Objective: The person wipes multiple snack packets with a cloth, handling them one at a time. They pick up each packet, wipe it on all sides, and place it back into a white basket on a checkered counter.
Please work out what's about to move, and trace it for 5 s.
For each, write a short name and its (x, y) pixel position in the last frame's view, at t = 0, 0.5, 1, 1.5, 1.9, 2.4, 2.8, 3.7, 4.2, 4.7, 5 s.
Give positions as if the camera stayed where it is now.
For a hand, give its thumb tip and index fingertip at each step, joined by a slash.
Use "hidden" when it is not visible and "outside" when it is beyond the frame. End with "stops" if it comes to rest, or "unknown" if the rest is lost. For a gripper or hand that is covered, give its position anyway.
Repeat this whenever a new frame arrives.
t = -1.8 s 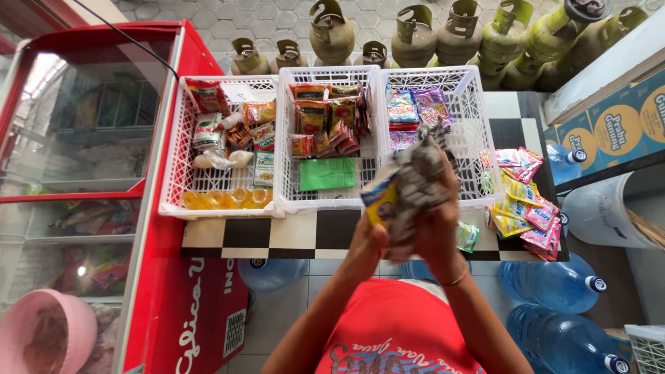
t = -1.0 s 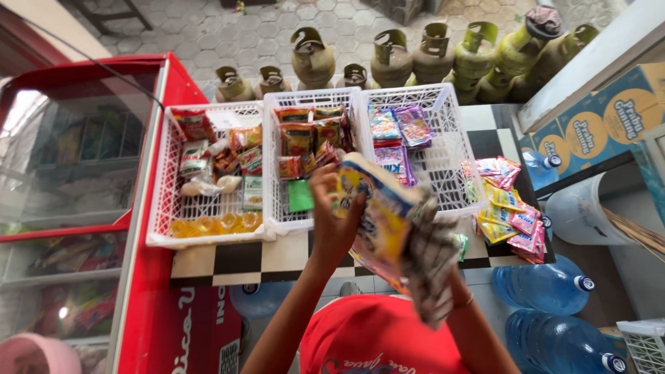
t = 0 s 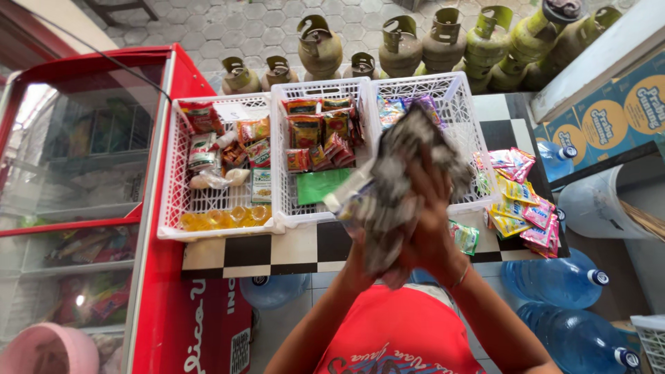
checkered cloth: (403, 182) (389, 240) (398, 268) (419, 247) (395, 259) (393, 251) (415, 209) (412, 203) (454, 222) (469, 207) (448, 192)
large yellow and blue packet: (351, 197) (371, 184) (391, 212) (381, 218) (394, 201) (392, 192) (394, 174) (382, 215) (417, 196) (389, 193) (388, 201)
left hand: (378, 231)/(397, 220) (350, 231)/(368, 213) (369, 248)/(389, 224) (373, 245)/(409, 231) (364, 226)/(401, 209) (370, 220)/(399, 203) (376, 212)/(401, 199) (383, 212)/(392, 196) (397, 215)/(373, 176) (378, 221)/(387, 205) (365, 214)/(381, 199)
right hand: (386, 222)/(381, 186) (363, 280)/(378, 221) (383, 308)/(387, 267) (404, 270)/(410, 254) (388, 288)/(387, 274) (377, 291)/(383, 252) (396, 220)/(399, 193) (412, 204)/(414, 192) (440, 215)/(432, 208) (431, 215)/(441, 190) (428, 209)/(428, 186)

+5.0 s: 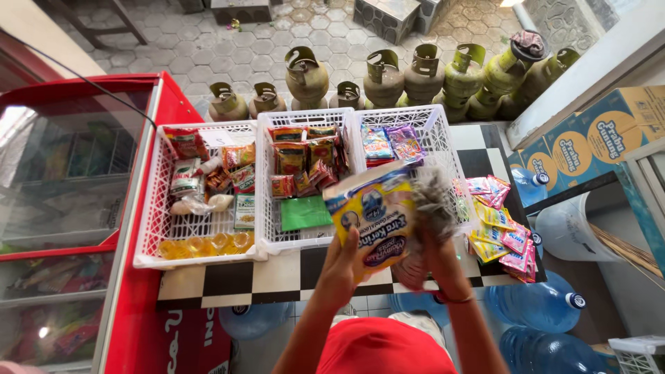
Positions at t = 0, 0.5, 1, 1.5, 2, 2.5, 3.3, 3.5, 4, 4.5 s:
checkered cloth: (431, 213) (448, 255) (469, 238) (371, 264) (391, 261) (434, 252) (381, 246) (397, 235) (418, 258) (424, 237)
large yellow and blue packet: (374, 223) (387, 259) (382, 258) (338, 253) (353, 253) (374, 226) (348, 244) (354, 252) (376, 268) (389, 262)
left hand: (351, 236)/(368, 221) (334, 220)/(367, 210) (364, 270)/(371, 259) (348, 249)/(375, 244) (331, 243)/(364, 235) (380, 243)/(412, 241) (369, 256)/(382, 244) (375, 264)/(383, 250) (364, 247)/(386, 247) (386, 284)/(376, 234)
right hand: (413, 230)/(412, 207) (423, 261)/(421, 242) (449, 251)/(452, 242) (355, 315)/(357, 272) (386, 291)/(387, 262) (456, 247)/(493, 218) (374, 296)/(378, 251) (401, 263)/(409, 227) (414, 293)/(428, 251) (435, 258)/(428, 257)

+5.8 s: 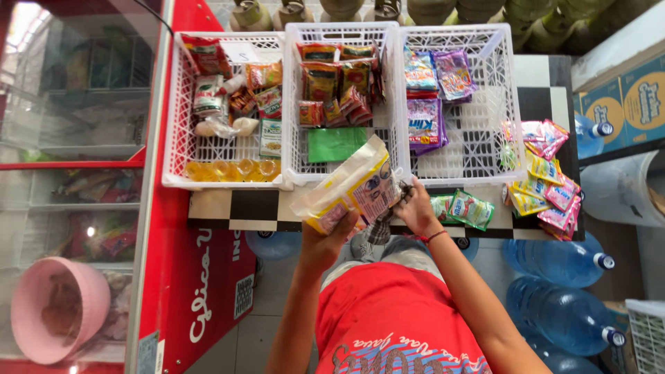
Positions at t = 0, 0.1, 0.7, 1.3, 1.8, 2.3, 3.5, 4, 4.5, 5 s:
checkered cloth: (382, 220) (381, 224) (370, 201) stops
large yellow and blue packet: (351, 189) (351, 189) (369, 177) (456, 202) (484, 192) (462, 153) (469, 145) (463, 120) (462, 110) (463, 119)
left hand: (355, 216)/(351, 199) (349, 210)/(346, 191) (375, 186)/(370, 164) (443, 214)/(433, 153) (472, 217)/(440, 134) (466, 166)/(458, 154) (465, 118)/(457, 121) (451, 89)/(444, 90) (468, 132)/(474, 107) (449, 156)/(443, 160)
right hand: (415, 183)/(399, 183) (407, 187)/(394, 188) (434, 196)/(423, 176) (480, 183)/(477, 175) (550, 171)/(568, 158) (541, 146)/(534, 116) (500, 126)/(499, 125) (489, 99)/(502, 82) (478, 112)/(498, 93) (465, 202)/(461, 190)

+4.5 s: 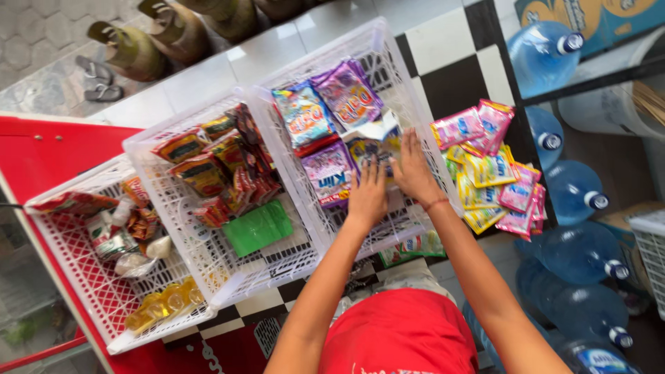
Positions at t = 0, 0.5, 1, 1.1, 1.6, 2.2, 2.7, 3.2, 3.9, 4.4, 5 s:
checkered cloth: (359, 275) (359, 275) (304, 308) (302, 314) outside outside (473, 373) outside outside outside outside
large yellow and blue packet: (376, 151) (380, 164) stops
green sachets with orange strip: (395, 252) (395, 252) (395, 252) (395, 252) (395, 252) (396, 243) (387, 277) (345, 314) (313, 357) outside (339, 324)
left hand: (384, 190)/(382, 159) (347, 272)/(344, 272) outside/(279, 365) outside outside/(302, 362) (395, 282)/(383, 253) (409, 307)/(401, 295) outside/(365, 369) outside outside outside
right hand: (390, 160)/(407, 130) (387, 297)/(386, 272) (306, 310)/(319, 269) (318, 305)/(312, 279) (369, 343)/(360, 331) (488, 347)/(476, 335) (462, 319)/(449, 307) outside outside outside outside/(332, 354)

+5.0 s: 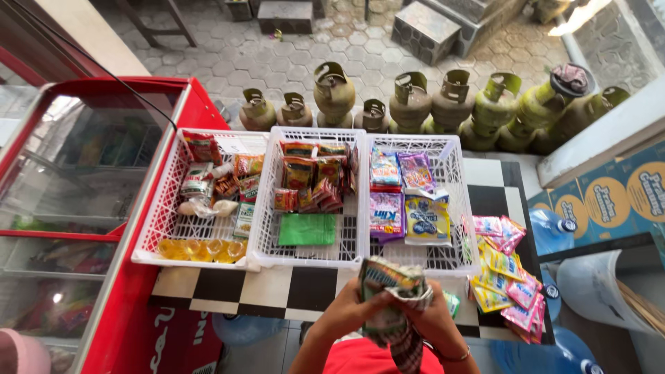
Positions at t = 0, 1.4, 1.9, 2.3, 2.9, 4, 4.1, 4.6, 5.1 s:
checkered cloth: (400, 322) (419, 255) (392, 241) (389, 231) (379, 244) (366, 285) (375, 273) (375, 242) (394, 262)
green sachets with orange strip: (389, 280) (358, 261) (363, 253) (365, 254) (357, 233) (335, 225) (349, 230) (359, 227) (385, 231)
left hand: (394, 293)/(401, 282) (350, 246)/(356, 227) (382, 240)/(394, 227) (381, 236)/(395, 225) (355, 231)/(373, 221) (327, 215)/(348, 201) (341, 222)/(365, 212) (357, 235)/(381, 220) (358, 250)/(377, 210)
right hand: (390, 296)/(388, 284) (419, 248)/(425, 233) (380, 242)/(384, 222) (382, 236)/(386, 215) (365, 244)/(369, 221) (370, 285)/(367, 258) (375, 271)/(378, 244) (369, 274)/(378, 233) (380, 278)/(391, 240)

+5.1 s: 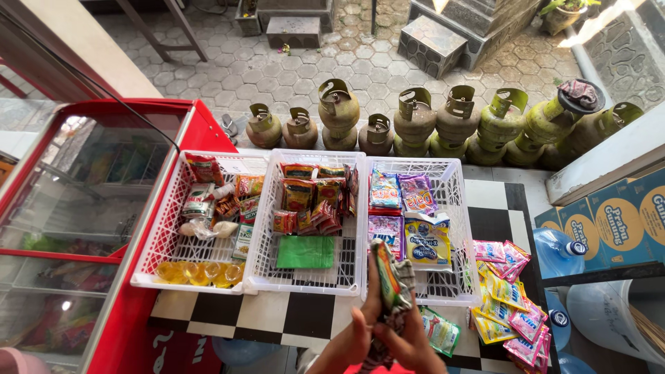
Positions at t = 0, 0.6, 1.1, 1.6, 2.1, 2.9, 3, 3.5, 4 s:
checkered cloth: (395, 306) (400, 334) (436, 301) (386, 282) (401, 283) (420, 296) (421, 298) (446, 312) (423, 308)
green sachets with orange strip: (386, 272) (387, 290) (334, 263) (357, 276) (378, 288) (400, 278) (394, 269) (391, 297) (381, 292)
left hand: (351, 306)/(375, 255) (387, 295)/(387, 260) (325, 259)/(339, 239) (373, 275)/(400, 279) (382, 292)/(406, 283) (393, 325)/(388, 268) (413, 325)/(389, 268) (387, 293)/(399, 273) (375, 289)/(390, 278)
right hand: (379, 324)/(392, 281) (396, 308)/(394, 297) (434, 300)/(437, 289) (392, 303)/(402, 267) (396, 297)/(415, 261) (408, 308)/(407, 290) (413, 305)/(413, 290) (458, 300)/(456, 303) (420, 305)/(423, 289)

